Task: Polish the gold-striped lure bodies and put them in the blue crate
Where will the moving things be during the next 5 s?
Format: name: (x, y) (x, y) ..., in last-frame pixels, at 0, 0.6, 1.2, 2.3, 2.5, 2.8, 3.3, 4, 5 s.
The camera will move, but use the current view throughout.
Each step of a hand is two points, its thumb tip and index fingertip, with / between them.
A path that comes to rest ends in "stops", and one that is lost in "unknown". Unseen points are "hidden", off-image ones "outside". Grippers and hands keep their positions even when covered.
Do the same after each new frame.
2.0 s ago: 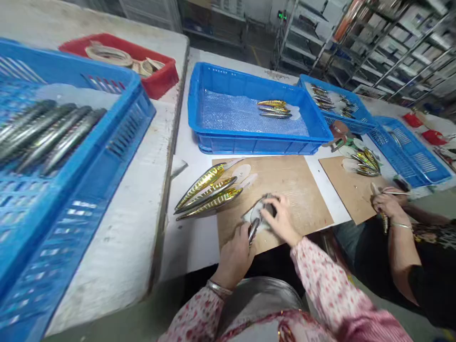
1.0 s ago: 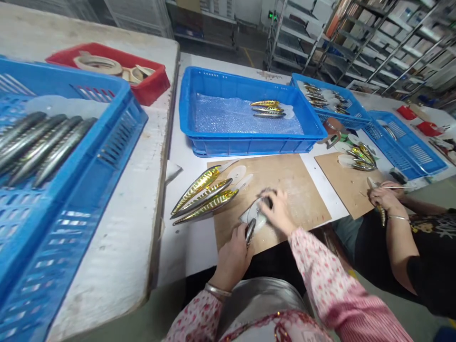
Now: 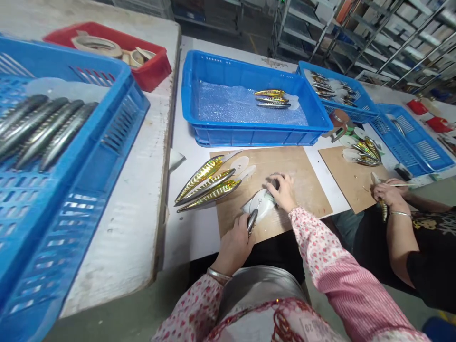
gold-striped fishing lure: (249, 228) (249, 229) (249, 230) (248, 231) (247, 232) (247, 231) (247, 229) (247, 231) (219, 225)
white and green sanding block: (273, 184) (274, 187) (274, 188) (268, 203) (266, 206) (267, 207) (271, 183) (271, 189) (246, 191)
left hand: (251, 234)/(250, 219) (251, 234)/(250, 219) (251, 234)/(250, 219) (251, 234)/(251, 219) (250, 235)/(250, 218) (250, 234)/(249, 218) (249, 236)/(248, 218) (251, 234)/(249, 218) (236, 221)/(238, 214)
right hand: (266, 194)/(268, 189) (267, 196)/(268, 191) (266, 197)/(267, 191) (264, 200)/(264, 194) (265, 200)/(264, 193) (264, 201)/(264, 194) (264, 194)/(264, 188) (266, 194)/(266, 188) (246, 198)/(245, 190)

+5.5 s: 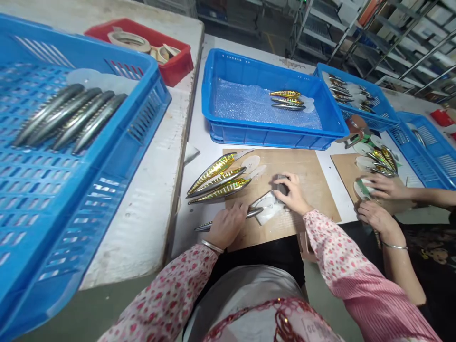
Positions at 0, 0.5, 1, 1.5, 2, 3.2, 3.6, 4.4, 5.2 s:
white and green sanding block: (281, 186) (253, 189) (278, 186) (274, 184) (276, 179) (267, 193) (265, 193) (280, 190) (259, 192)
right hand: (265, 190)/(265, 182) (259, 193)/(257, 185) (266, 191)/(265, 184) (283, 180)/(280, 173) (281, 184)/(281, 179) (267, 199)/(271, 189) (265, 202)/(270, 190) (264, 197)/(272, 186) (258, 203)/(264, 189)

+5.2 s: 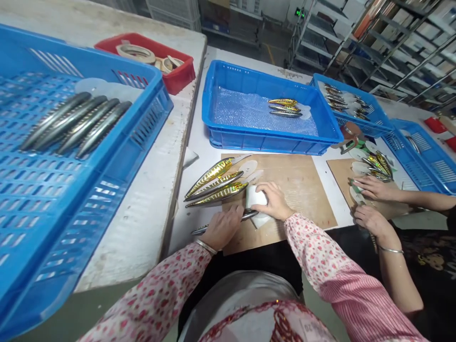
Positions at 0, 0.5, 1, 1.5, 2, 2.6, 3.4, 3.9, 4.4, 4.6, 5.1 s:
gold-striped fishing lure: (224, 223) (250, 228) (251, 229) (251, 228) (251, 230) (250, 230) (248, 227) (225, 224) (222, 223) (225, 224) (227, 215)
white and green sanding block: (256, 197) (279, 195) (272, 215) (279, 196) (272, 217) (271, 219) (282, 196) (285, 200) (255, 200) (285, 198) (282, 188)
left hand: (239, 215)/(239, 216) (255, 230)/(253, 221) (255, 230)/(253, 225) (255, 230)/(253, 224) (255, 230)/(254, 224) (255, 231)/(253, 224) (253, 232)/(253, 221) (241, 219)/(242, 216) (240, 220)/(240, 217) (240, 221)/(241, 216) (242, 215)/(246, 207)
right hand: (255, 208)/(262, 194) (275, 203)/(278, 191) (271, 214)/(273, 202) (274, 212)/(277, 201) (271, 218)/(272, 204) (270, 219)/(270, 204) (278, 207)/(280, 196) (274, 206)/(275, 195) (259, 209)/(260, 198) (272, 203)/(273, 194) (278, 195)/(281, 186)

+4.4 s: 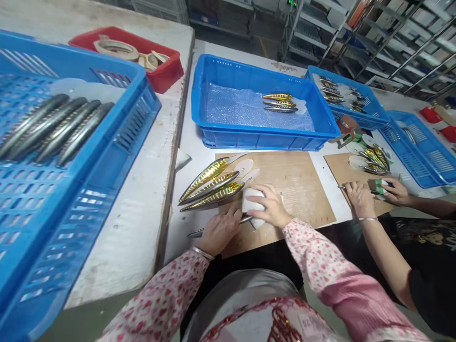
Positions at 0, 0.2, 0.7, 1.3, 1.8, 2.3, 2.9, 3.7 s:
gold-striped fishing lure: (220, 226) (223, 227) (224, 218) (250, 225) (250, 229) (252, 225) (252, 225) (227, 223)
white and green sanding block: (253, 200) (283, 197) (280, 188) (288, 196) (288, 204) (282, 194) (276, 199) (289, 204)
left hand: (239, 222)/(239, 219) (238, 222)/(240, 218) (240, 217)/(243, 209) (249, 232)/(254, 214) (245, 235)/(254, 216) (244, 235)/(255, 216) (247, 233)/(255, 215) (239, 222)/(247, 212)
right hand: (257, 210)/(258, 198) (270, 203)/(271, 194) (276, 195)/(279, 185) (279, 209)/(282, 200) (286, 203)/(287, 196) (280, 204)/(282, 192) (272, 205)/(274, 196) (281, 215)/(279, 205)

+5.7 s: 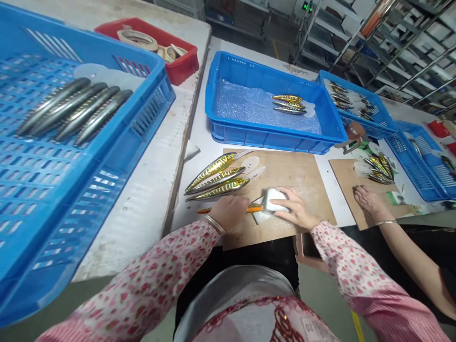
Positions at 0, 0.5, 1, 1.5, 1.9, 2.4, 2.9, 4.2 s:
gold-striped fishing lure: (229, 210) (233, 202) (235, 199) (235, 200) (235, 209) (249, 215) (250, 217) (237, 209)
white and green sanding block: (275, 200) (280, 200) (274, 201) (294, 203) (312, 191) (290, 182) (275, 193) (270, 197)
left hand: (243, 206)/(242, 208) (242, 202)/(240, 203) (241, 206)/(238, 204) (242, 207)/(239, 203) (241, 210)/(241, 208) (243, 217)/(246, 214) (247, 218)/(247, 216) (247, 212)/(246, 210)
right hand: (276, 211)/(273, 202) (277, 212)/(275, 204) (276, 214)/(274, 206) (282, 212)/(281, 205) (306, 195)/(306, 187) (287, 188)/(289, 184) (276, 195)/(277, 189) (271, 205)/(271, 196)

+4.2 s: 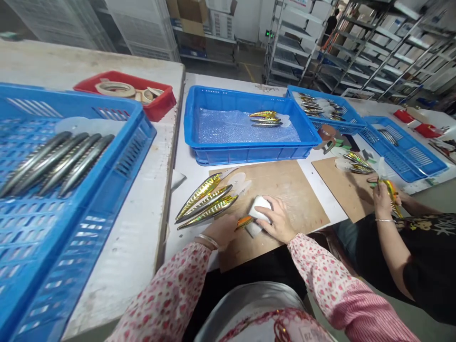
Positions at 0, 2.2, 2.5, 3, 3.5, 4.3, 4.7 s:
gold-striped fishing lure: (232, 227) (6, 164) (12, 161) stops
white and green sanding block: (261, 209) hidden (288, 203) (288, 202) (275, 204) (274, 201) (271, 214)
gold-striped fishing lure: (209, 212) (209, 212) (209, 212) (213, 215) (246, 234) (250, 233) (250, 234)
left hand: (242, 228)/(240, 226) (22, 141)/(25, 127) (198, 184)/(207, 174) (231, 207)/(227, 202) (252, 235)/(248, 230) stops

